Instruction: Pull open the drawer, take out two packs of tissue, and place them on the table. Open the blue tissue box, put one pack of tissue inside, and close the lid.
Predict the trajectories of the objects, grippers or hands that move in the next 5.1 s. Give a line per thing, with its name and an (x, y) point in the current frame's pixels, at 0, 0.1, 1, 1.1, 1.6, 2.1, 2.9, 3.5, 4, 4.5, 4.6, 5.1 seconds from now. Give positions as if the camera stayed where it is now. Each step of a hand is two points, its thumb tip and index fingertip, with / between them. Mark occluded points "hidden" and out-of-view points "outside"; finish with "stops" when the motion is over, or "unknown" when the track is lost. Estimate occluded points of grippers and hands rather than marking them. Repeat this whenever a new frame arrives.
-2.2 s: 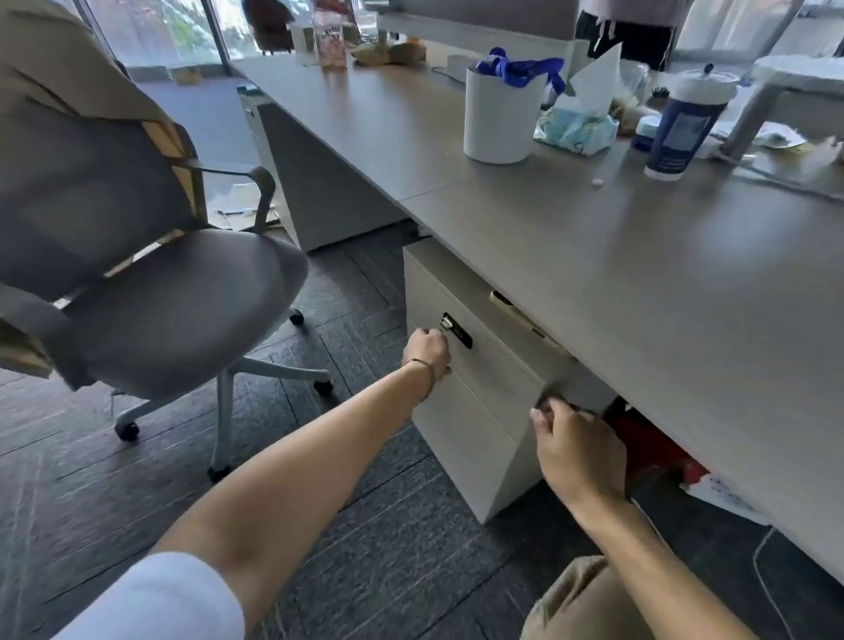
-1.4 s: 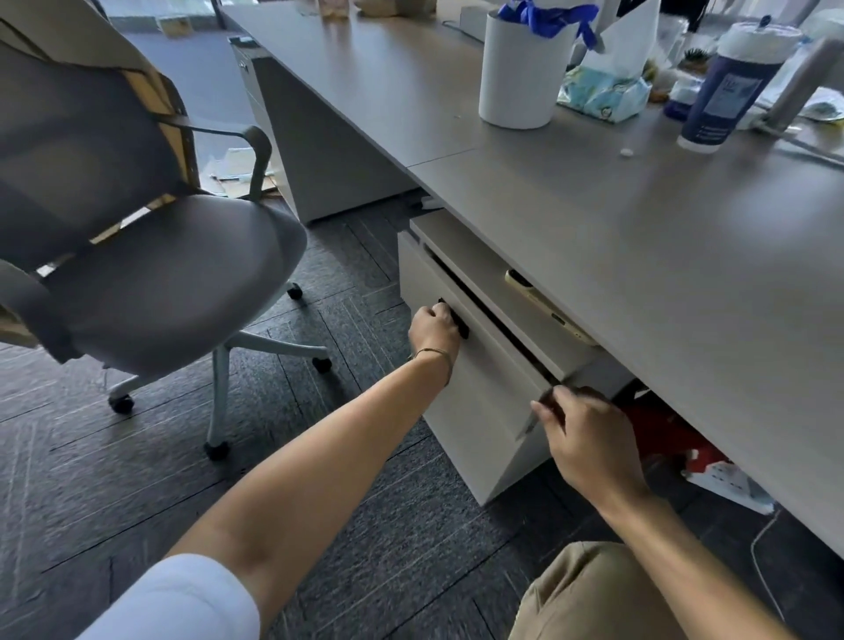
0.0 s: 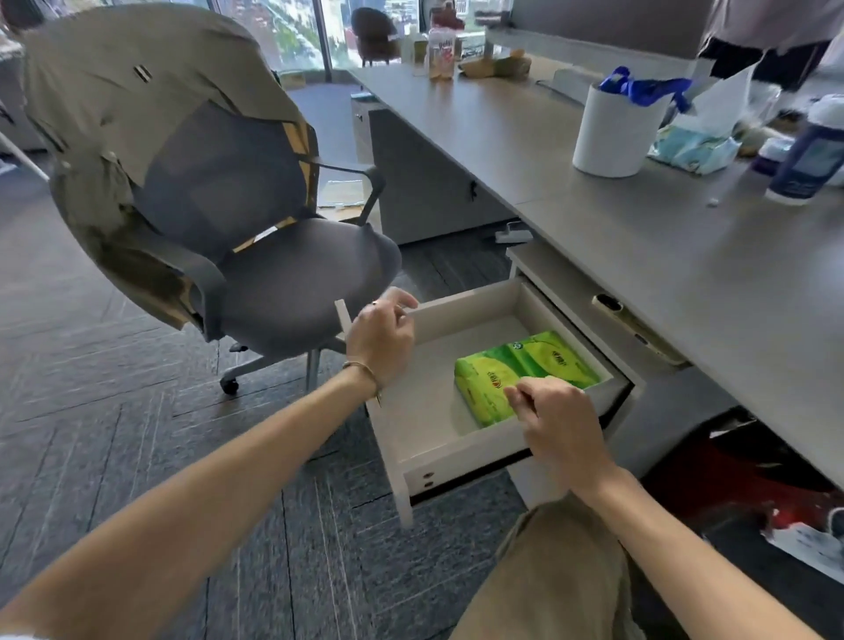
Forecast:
green tissue pack: (491, 383) (491, 383) (444, 393) (445, 395) (445, 399) (480, 317) (710, 227) (685, 250) (670, 235) stops
green tissue pack: (554, 360) (554, 360) (519, 359) (517, 357) (525, 328) (615, 282) outside outside outside stops
left hand: (399, 322)/(412, 311) (470, 354)/(490, 342) (454, 385)/(457, 359) (454, 387)/(458, 358) (420, 415)/(467, 357) (501, 349)/(470, 280) (778, 239)/(736, 171) (833, 234)/(803, 170) outside outside outside outside
right hand: (509, 388)/(520, 411) (529, 376)/(532, 400) (502, 385)/(517, 336) (501, 382)/(516, 338) (513, 350)/(536, 303) (595, 314)/(635, 243) outside outside outside outside outside outside

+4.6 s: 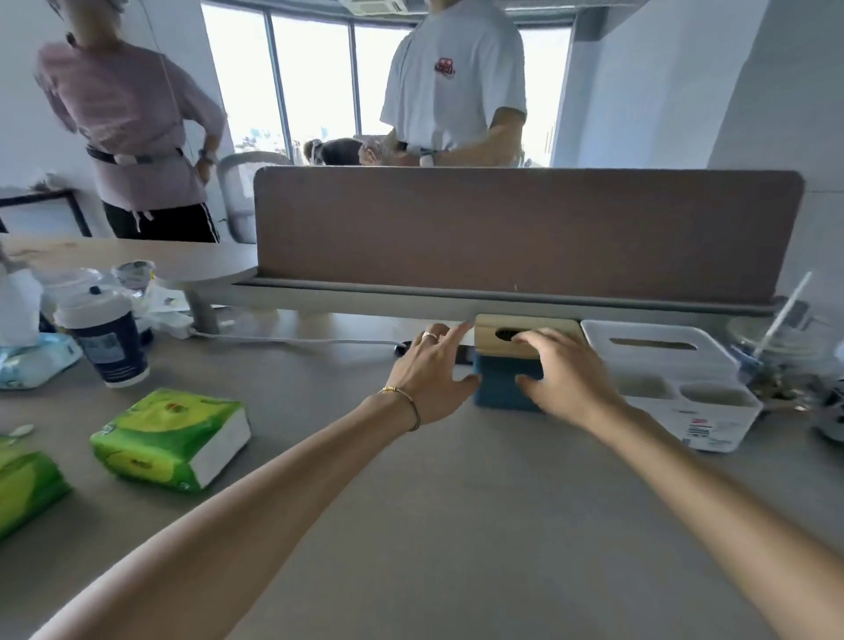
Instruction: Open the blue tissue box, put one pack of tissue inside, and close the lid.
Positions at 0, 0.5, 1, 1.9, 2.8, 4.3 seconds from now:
blue tissue box: (521, 379) (525, 385) (472, 471) (429, 525) (437, 498) (437, 498)
slotted wooden lid: (527, 335) (527, 336) (469, 406) (416, 462) (422, 446) (764, 607)
left hand: (477, 372)/(470, 320) (508, 379)/(499, 348) (452, 468)/(441, 416) (406, 542)/(357, 402) (411, 501)/(368, 350) (713, 548)/(699, 477)
right hand: (518, 377)/(516, 338) (527, 376)/(524, 341) (473, 461)/(467, 404) (405, 449)/(440, 491) (423, 430)/(454, 469) (757, 550)/(730, 506)

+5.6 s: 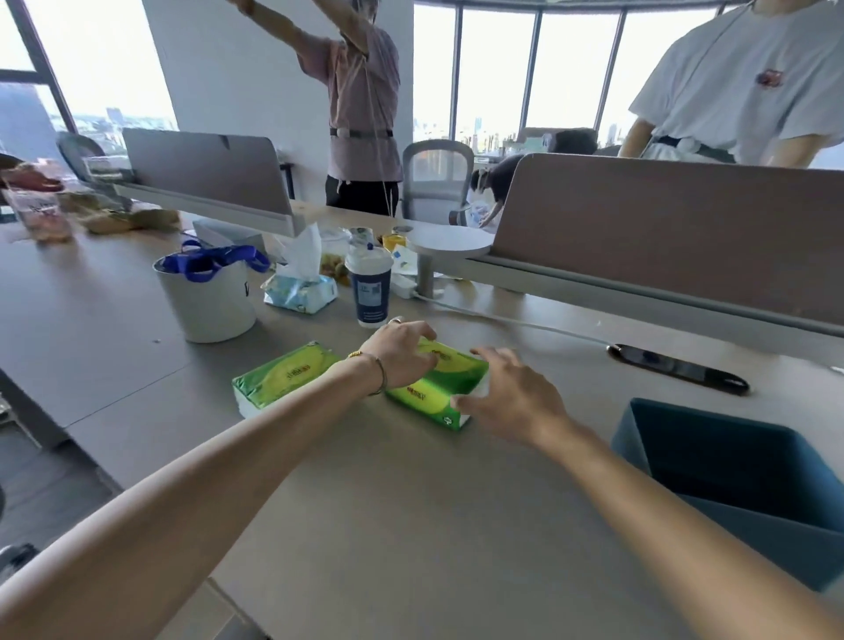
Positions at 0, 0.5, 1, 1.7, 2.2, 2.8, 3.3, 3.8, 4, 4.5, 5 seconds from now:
green tissue pack: (435, 383) (450, 376) (624, 376) (747, 456) (725, 486) (712, 477) (712, 477) (712, 477) (712, 477) (712, 477) hidden
slotted wooden lid: hidden hidden hidden outside outside outside outside outside outside outside (761, 469)
left hand: (435, 358)/(434, 337) (443, 356)/(441, 333) (605, 420)/(620, 317) (719, 545)/(754, 412) (702, 538)/(719, 453) outside outside outside outside outside (718, 519)/(735, 403)
right hand: (452, 397)/(472, 351) (465, 405)/(470, 349) (679, 432)/(662, 330) (839, 531)/(792, 427) (791, 548)/(757, 489) outside outside outside outside outside (842, 564)/(798, 410)

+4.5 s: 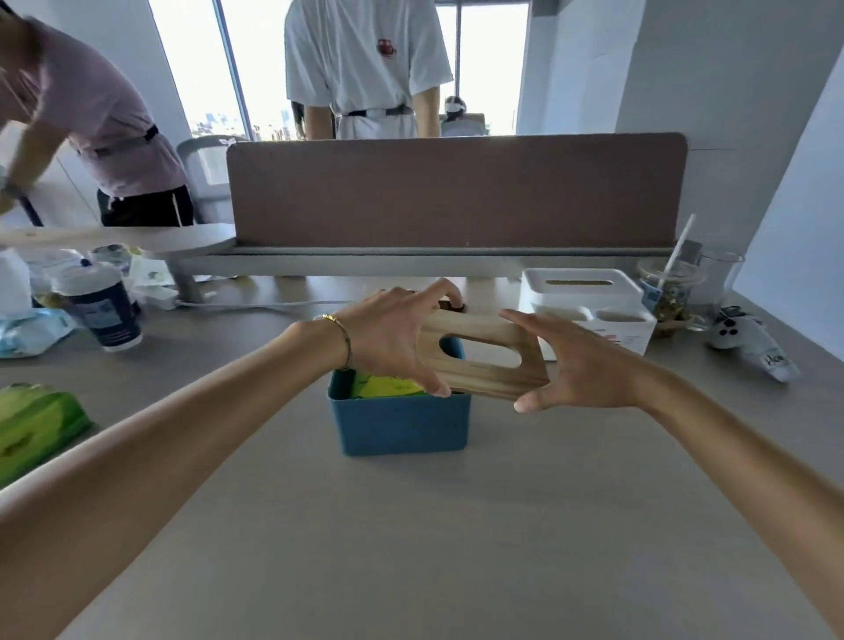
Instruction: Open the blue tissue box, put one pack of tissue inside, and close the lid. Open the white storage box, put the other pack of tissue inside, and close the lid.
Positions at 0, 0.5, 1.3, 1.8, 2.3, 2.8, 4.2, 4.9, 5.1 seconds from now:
blue tissue box: (400, 406) (400, 406) (400, 406) (400, 406) (400, 406) (393, 417) (224, 318) stops
slotted wooden lid: (480, 352) (404, 360) (399, 360) (398, 362) (400, 364) (390, 366) (225, 280) stops
left hand: (453, 396)/(458, 309) (372, 404)/(385, 319) (363, 403)/(378, 327) (363, 401)/(378, 336) (361, 406)/(376, 350) (371, 407)/(357, 363) (208, 284)/(208, 275) (265, 290)/(274, 268) (360, 298)/(371, 273)
right hand: (515, 408)/(499, 309) (442, 402)/(421, 312) (431, 399)/(416, 317) (432, 399)/(416, 337) (432, 401)/(414, 341) (411, 409)/(421, 345) (219, 288)/(248, 274) (294, 304)/(296, 274) (395, 316)/(393, 287)

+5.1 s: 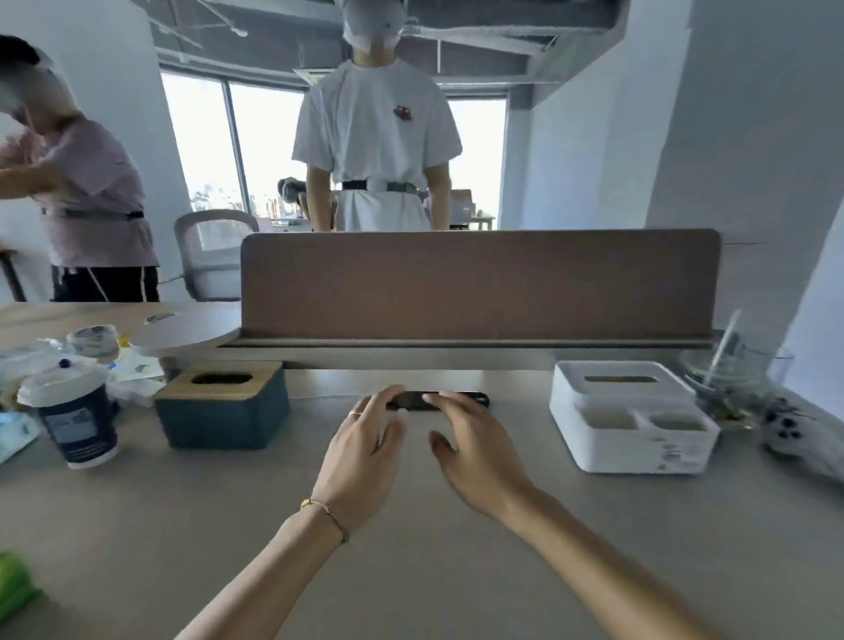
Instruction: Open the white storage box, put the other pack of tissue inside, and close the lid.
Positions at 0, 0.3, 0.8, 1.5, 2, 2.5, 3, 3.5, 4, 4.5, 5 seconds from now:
white storage box: (632, 429) (632, 429) (628, 429) (575, 458) (440, 564) (441, 571) (429, 554) stops
slotted white lid: (630, 395) (630, 395) (619, 395) (564, 412) (433, 496) (435, 500) (433, 491) (432, 490) (464, 455) (661, 472) (680, 517)
left hand: (396, 415)/(407, 383) (572, 414)/(562, 377) (663, 443)/(619, 373) (618, 489)/(578, 402) (472, 628)/(442, 499) (447, 603)/(425, 608) (443, 607)/(429, 604) (447, 603)/(427, 609) (477, 526)/(470, 538) (738, 543)/(723, 552) (747, 575)/(733, 586)
right hand: (434, 433)/(429, 394) (637, 420)/(627, 385) (649, 406)/(649, 376) (612, 439)/(601, 393) (471, 558)/(460, 487) (467, 618)/(470, 607) (469, 617)/(473, 602) (456, 597)/(481, 601) (505, 516)/(506, 521) (766, 552)/(764, 553) (783, 589)/(777, 590)

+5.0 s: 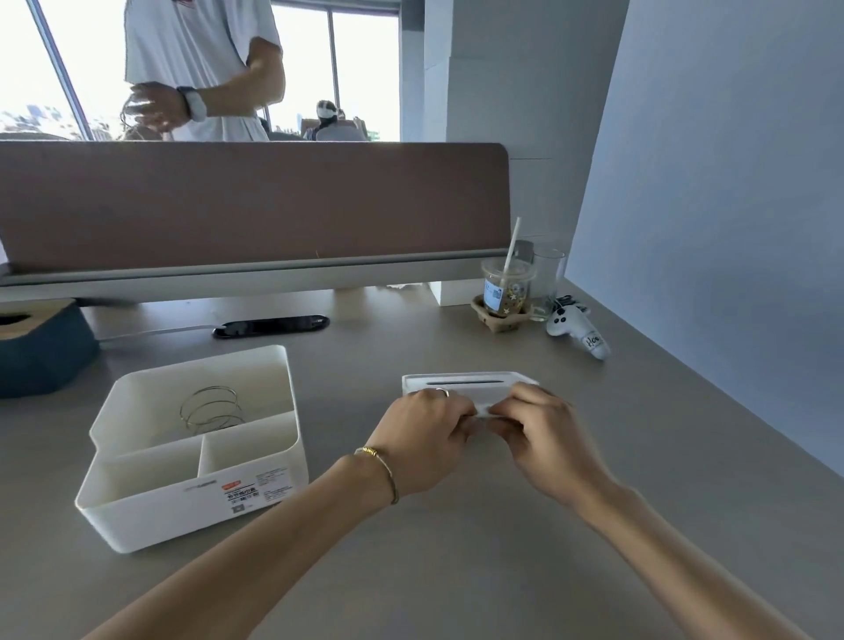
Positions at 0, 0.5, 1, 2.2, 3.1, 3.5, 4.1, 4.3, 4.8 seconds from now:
green tissue pack: hidden hidden hidden outside outside outside (168, 385) (179, 396) (184, 405)
slotted white lid: (471, 393) (471, 402) (436, 413) stops
left hand: (466, 415)/(462, 426) (473, 441)/(474, 441) (398, 396)/(396, 350) outside outside outside (182, 418)/(190, 329) (188, 426)/(201, 342) (211, 380)/(219, 350)
right hand: (494, 421)/(491, 423) (492, 450)/(491, 443) (407, 395)/(405, 359) outside outside outside (224, 395)/(212, 340) (230, 410)/(221, 359) (223, 376)/(233, 362)

